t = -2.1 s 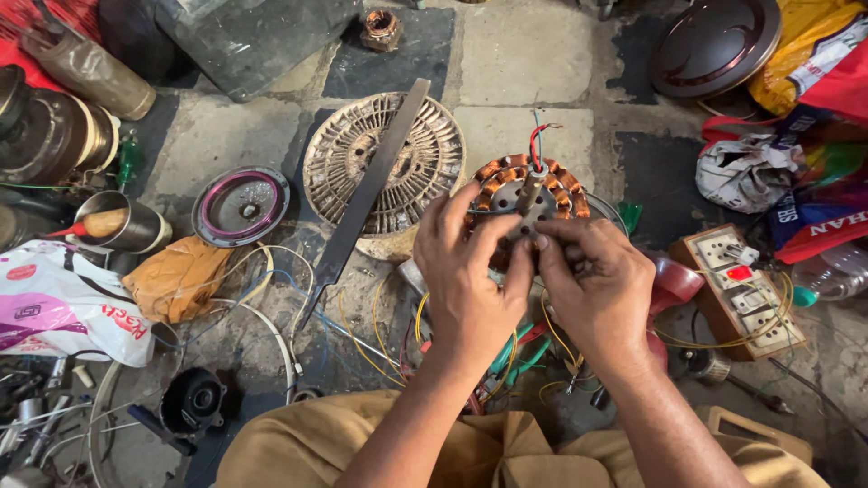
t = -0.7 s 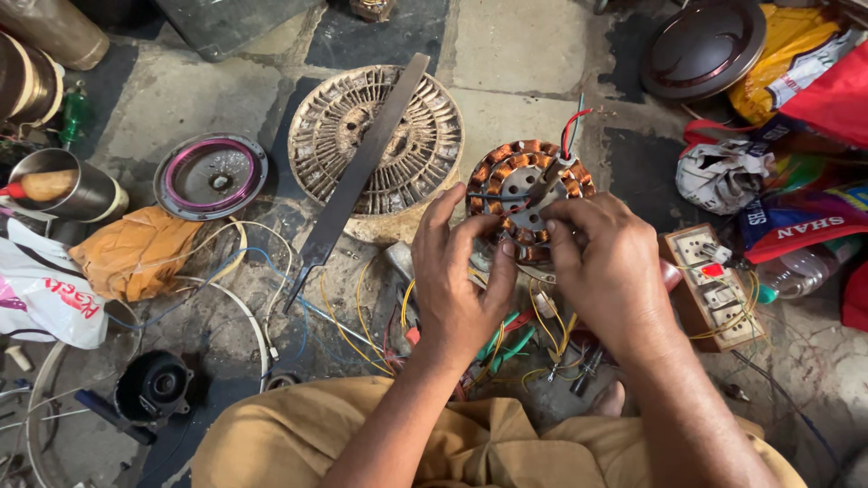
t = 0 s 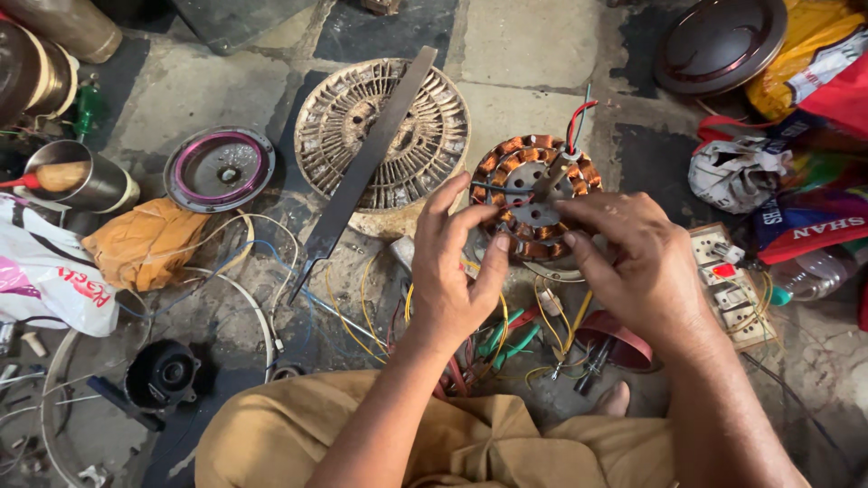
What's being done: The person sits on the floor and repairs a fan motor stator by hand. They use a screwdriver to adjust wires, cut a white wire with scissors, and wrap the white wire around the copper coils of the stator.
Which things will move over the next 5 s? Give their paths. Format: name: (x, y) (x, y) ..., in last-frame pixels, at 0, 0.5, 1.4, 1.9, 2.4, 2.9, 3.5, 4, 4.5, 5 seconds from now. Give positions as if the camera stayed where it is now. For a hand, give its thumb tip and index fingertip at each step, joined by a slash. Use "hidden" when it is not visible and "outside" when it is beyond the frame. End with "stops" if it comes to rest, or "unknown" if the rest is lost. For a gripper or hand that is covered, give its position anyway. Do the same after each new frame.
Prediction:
fan stator with copper coils: (536, 195) (537, 195) (540, 207) (543, 205) (539, 208) (541, 210) (543, 209) (547, 208) (550, 215) (550, 215)
left hand: (499, 238)/(486, 208) (505, 240)/(491, 208) (498, 245)/(486, 215) (502, 246)/(490, 214) (499, 248)/(489, 218) (500, 250)/(489, 220) (501, 249)/(489, 217) (501, 247)/(492, 217) (305, 250)/(306, 229) (347, 220)/(349, 218)
right hand: (574, 242)/(562, 200) (562, 233)/(554, 208) (562, 250)/(549, 217) (561, 244)/(556, 216) (558, 262)/(550, 226) (556, 259)/(553, 224) (551, 253)/(551, 225) (559, 250)/(550, 221) (633, 322)/(632, 306) (521, 402)/(505, 389)

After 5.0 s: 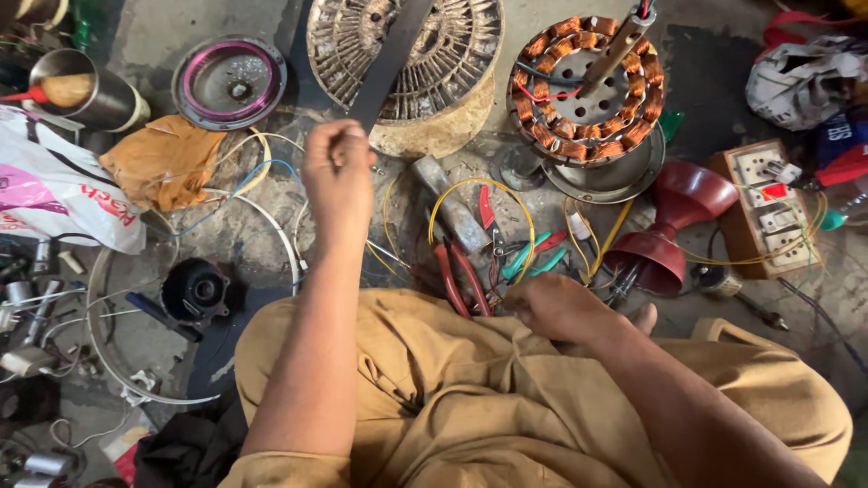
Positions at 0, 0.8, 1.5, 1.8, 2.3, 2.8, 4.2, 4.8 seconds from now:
green-handled screwdriver: hidden hidden hidden hidden hidden hidden (654, 178) (634, 189)
fan stator with copper coils: (587, 91) (587, 91) (587, 91) (587, 91) (587, 91) (587, 91) (563, 95) (565, 93)
left hand: (358, 120)/(359, 119) (448, 222)/(453, 214) (509, 295)/(503, 293) (501, 302)/(494, 297) (497, 312)/(490, 307) (503, 313)/(496, 306) (473, 159)/(515, 131) (486, 149)/(518, 136)
right hand: (523, 316)/(507, 305) (519, 376)/(509, 356) (518, 423)/(514, 405) (503, 389)/(495, 372) (491, 378)/(482, 366) (490, 371)/(487, 347) (639, 193)/(649, 168) (622, 204)/(630, 188)

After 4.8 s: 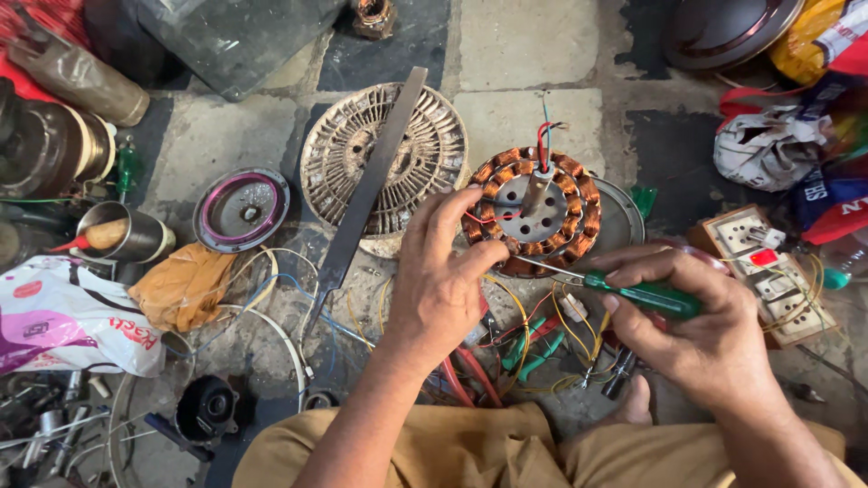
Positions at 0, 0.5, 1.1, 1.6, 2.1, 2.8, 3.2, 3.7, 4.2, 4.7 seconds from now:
green-handled screwdriver: (621, 287) (593, 289) (624, 300) (626, 305) (614, 281) (660, 281) (671, 279) (624, 275) (564, 340) (581, 407)
left hand: (473, 262)/(498, 250) (464, 272)/(491, 246) (457, 277)/(491, 228) (499, 269)/(498, 239) (506, 273)/(503, 248) (525, 286)/(495, 245) (515, 258)/(501, 250) (505, 231)/(494, 215) (517, 252)/(511, 246) (516, 258)/(511, 244)
right hand: (612, 302)/(617, 287) (600, 303)/(603, 288) (649, 310)/(646, 293) (633, 317)/(652, 297) (615, 288)/(630, 269) (702, 282)/(690, 275) (713, 271)/(705, 257) (609, 285)/(606, 285) (562, 352)/(566, 330) (528, 274)/(526, 238)

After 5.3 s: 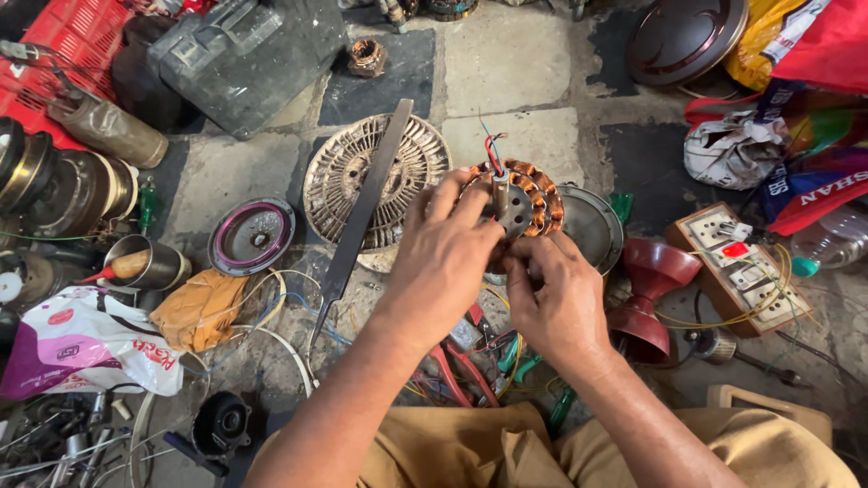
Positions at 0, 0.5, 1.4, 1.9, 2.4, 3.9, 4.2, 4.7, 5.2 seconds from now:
left hand: (484, 245)/(492, 234) (493, 247)/(487, 233) (457, 200)/(449, 192) (481, 424)/(483, 412) (527, 401)/(524, 394) (493, 269)/(503, 241) (498, 262)/(494, 251) (461, 249)/(476, 228) (482, 250)/(487, 248)
right hand: (511, 265)/(516, 253) (519, 258)/(522, 250) (611, 310)/(618, 307) (550, 447)/(552, 431) (581, 483)/(581, 466) (551, 396)/(553, 377) (550, 396)/(550, 379) (551, 398)/(551, 383) (570, 393)/(574, 378)

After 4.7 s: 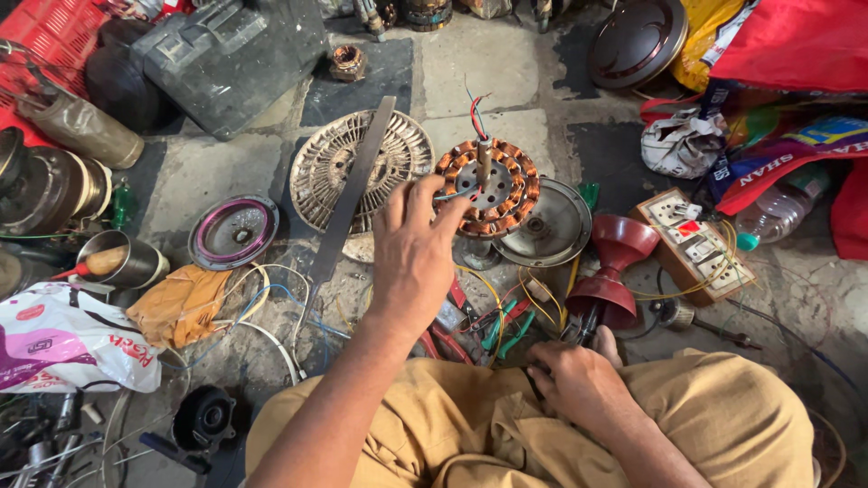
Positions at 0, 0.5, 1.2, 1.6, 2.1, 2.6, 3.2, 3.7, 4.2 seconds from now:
green-handled screwdriver: hidden hidden hidden (627, 278) (580, 202) (573, 206) (568, 215) (638, 274) (544, 315)
left hand: (448, 224)/(462, 203) (468, 223)/(472, 222) (434, 199)/(434, 181) (469, 248)/(465, 224) (483, 245)/(468, 222) (480, 245)/(467, 222) (493, 246)/(480, 219) (504, 241)/(495, 233) (469, 241)/(453, 222)
right hand: (534, 375)/(533, 362) (551, 369)/(554, 355) (526, 367)/(521, 352) (613, 297)/(614, 282) (605, 190)/(605, 192) (597, 190)/(593, 197) (591, 198)/(585, 211) (662, 259)/(653, 259) (540, 331)/(549, 309)

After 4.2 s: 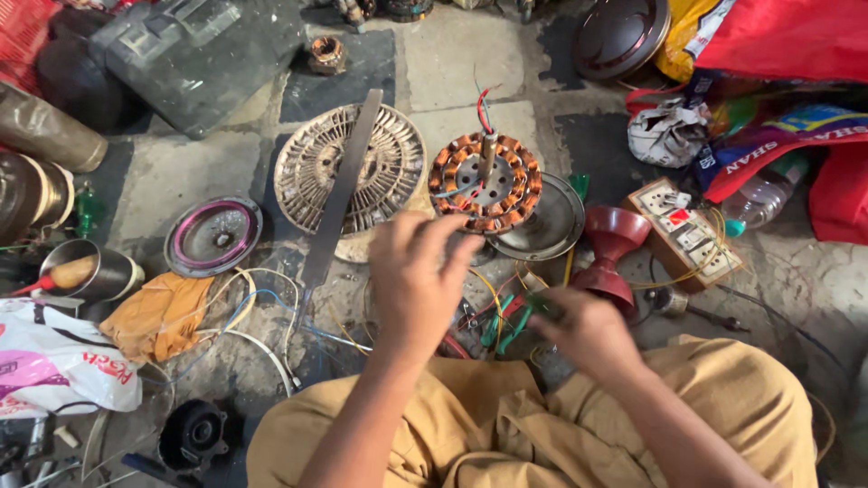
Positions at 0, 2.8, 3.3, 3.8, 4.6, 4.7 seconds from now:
green-handled screwdriver: (542, 306) hidden hidden hidden (517, 296) (517, 296)
white wire: hidden (162, 465) outside (514, 421) (566, 282) (563, 284)
left hand: (474, 236)/(457, 217) (274, 399)/(259, 403) outside (395, 476)/(419, 439) (464, 195)/(436, 172) (464, 197)/(433, 175)
right hand: (539, 323)/(547, 301) (512, 395)/(508, 377) unknown

